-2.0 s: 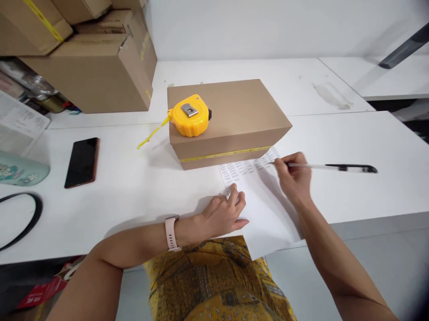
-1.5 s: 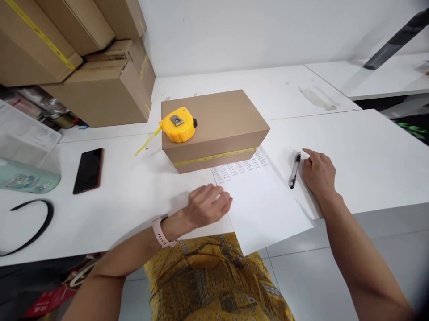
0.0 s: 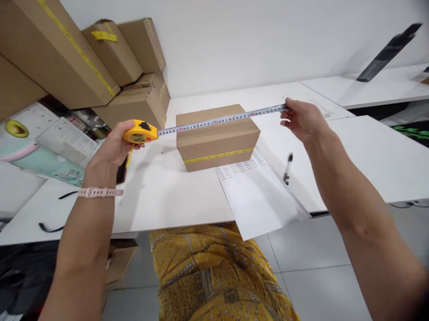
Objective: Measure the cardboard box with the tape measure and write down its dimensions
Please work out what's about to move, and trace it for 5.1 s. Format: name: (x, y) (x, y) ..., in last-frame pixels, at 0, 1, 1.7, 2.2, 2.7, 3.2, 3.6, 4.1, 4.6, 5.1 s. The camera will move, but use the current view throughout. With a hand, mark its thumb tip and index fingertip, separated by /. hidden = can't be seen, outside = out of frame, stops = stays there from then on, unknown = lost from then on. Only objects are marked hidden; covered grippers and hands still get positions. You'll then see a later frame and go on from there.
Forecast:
yellow tape measure: (141, 133) (161, 133) (233, 185) (243, 176) (243, 180) (174, 172) (169, 149) (232, 181) (225, 189) (230, 186)
cardboard box with yellow tape: (217, 138) (217, 138) (217, 138) (217, 138) (217, 138) (215, 137) (219, 127) (213, 116) stops
left hand: (138, 124)/(145, 130) (161, 120)/(166, 129) (240, 178)/(239, 175) (250, 164)/(247, 170) (250, 173)/(242, 170) (175, 165)/(176, 159) (177, 143)/(175, 137) (243, 177)/(235, 172) (236, 188)/(231, 180) (240, 188)/(232, 181)
right hand: (282, 101)/(285, 109) (239, 114)/(245, 121) (206, 106)/(213, 111) unknown

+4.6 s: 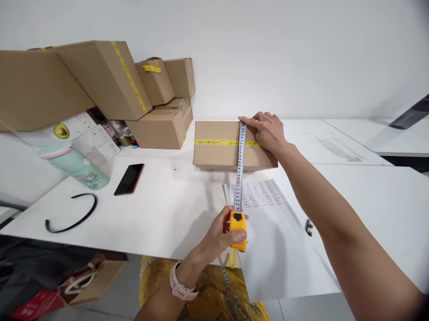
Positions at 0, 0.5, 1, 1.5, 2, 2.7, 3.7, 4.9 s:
yellow tape measure: (237, 229) (243, 226) (241, 247) outside (242, 306) (193, 219) (188, 219) (188, 219)
cardboard box with yellow tape: (233, 145) (233, 144) (233, 147) (232, 164) stops
black and clear pen: (308, 226) (308, 226) (308, 226) (308, 226) (308, 226) (314, 218) (278, 202) (282, 203)
left hand: (251, 233)/(244, 219) (254, 232)/(244, 219) (254, 265)/(245, 234) outside/(249, 311) outside/(237, 255) (195, 223)/(197, 204) (263, 251)/(255, 220) (262, 249)/(254, 221)
right hand: (254, 124)/(241, 119) (252, 124)/(240, 119) (248, 126)/(245, 120) (283, 171)/(268, 161) (267, 232)/(257, 228) (311, 206)/(311, 201) (250, 201)/(254, 204) (253, 203)/(261, 210)

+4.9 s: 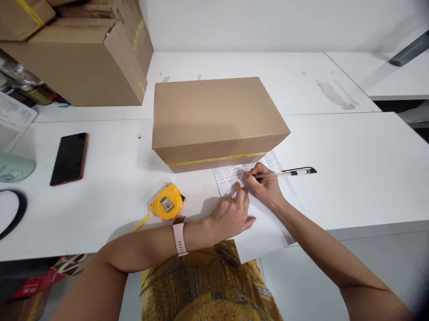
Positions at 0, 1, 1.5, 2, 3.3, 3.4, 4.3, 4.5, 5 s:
black and clear pen: (282, 173) (280, 173) (280, 173) (281, 172) (281, 172) (281, 173) (282, 172) (288, 170) (305, 177)
right hand: (243, 173)/(253, 179) (243, 173)/(254, 179) (245, 173)/(254, 178) (245, 172)/(254, 178) (247, 173)/(256, 178) (247, 171)/(257, 177) (248, 173)/(257, 178) (253, 169)/(263, 175) (315, 168)/(303, 156)

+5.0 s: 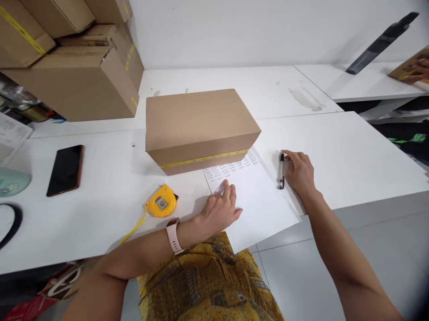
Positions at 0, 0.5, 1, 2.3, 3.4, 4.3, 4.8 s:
yellow tape measure: (162, 202) (185, 222) (214, 249) (121, 122) (229, 216) (232, 191) (155, 201)
black and clear pen: (282, 169) (293, 184) stops
right hand: (292, 163)/(282, 153) (300, 159)/(294, 151) (238, 240)/(229, 241) (234, 105)/(238, 115) (195, 85)/(199, 98) (189, 91)/(202, 104) (261, 84)/(250, 97)

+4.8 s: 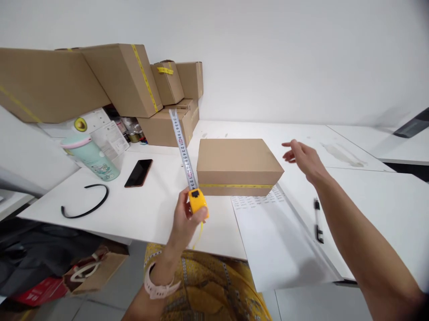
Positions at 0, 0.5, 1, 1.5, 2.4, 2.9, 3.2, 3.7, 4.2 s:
yellow tape measure: (197, 203) (189, 165) (236, 196) (235, 199) (236, 244) (245, 314) (247, 297) (201, 223) (196, 210)
cardboard box with yellow tape: (237, 167) (239, 158) (235, 143) (235, 142) (234, 150) (234, 159) stops
black and clear pen: (318, 220) (318, 220) (318, 220) (318, 220) (318, 220) (318, 220) (318, 220) (319, 221) (327, 229)
left hand: (208, 207)/(198, 191) (196, 161)/(196, 157) (246, 198)/(240, 186) (243, 205)/(239, 190) (242, 265)/(239, 222) outside/(256, 287) outside/(239, 246) (207, 231)/(199, 201) (255, 232)/(254, 222)
right hand: (288, 138)/(280, 145) (269, 130)/(270, 139) (264, 120)/(256, 120) (258, 124)/(245, 121) (250, 138)/(253, 131) (306, 176)/(286, 174) (288, 223)/(275, 219) (314, 207)/(324, 209) (306, 214)/(299, 204)

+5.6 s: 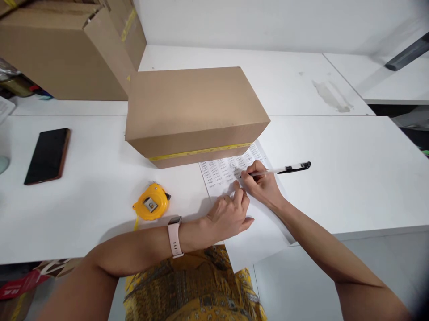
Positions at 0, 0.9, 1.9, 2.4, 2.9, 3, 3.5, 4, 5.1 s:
black and clear pen: (276, 170) (275, 169) (279, 167) (277, 167) (277, 166) (278, 167) (278, 165) (278, 166) (294, 180)
left hand: (251, 217)/(241, 196) (250, 216)/(240, 195) (250, 217)/(241, 193) (250, 217)/(241, 194) (250, 217)/(241, 193) (250, 217)/(241, 193) (250, 217)/(241, 193) (250, 216)/(241, 192) (160, 209)/(152, 187)
right hand: (240, 173)/(249, 177) (242, 174)/(250, 177) (244, 172)/(252, 176) (243, 173)/(252, 176) (245, 172)/(253, 176) (244, 172)/(252, 176) (245, 172)/(253, 176) (245, 171)/(253, 174) (316, 170)/(309, 156)

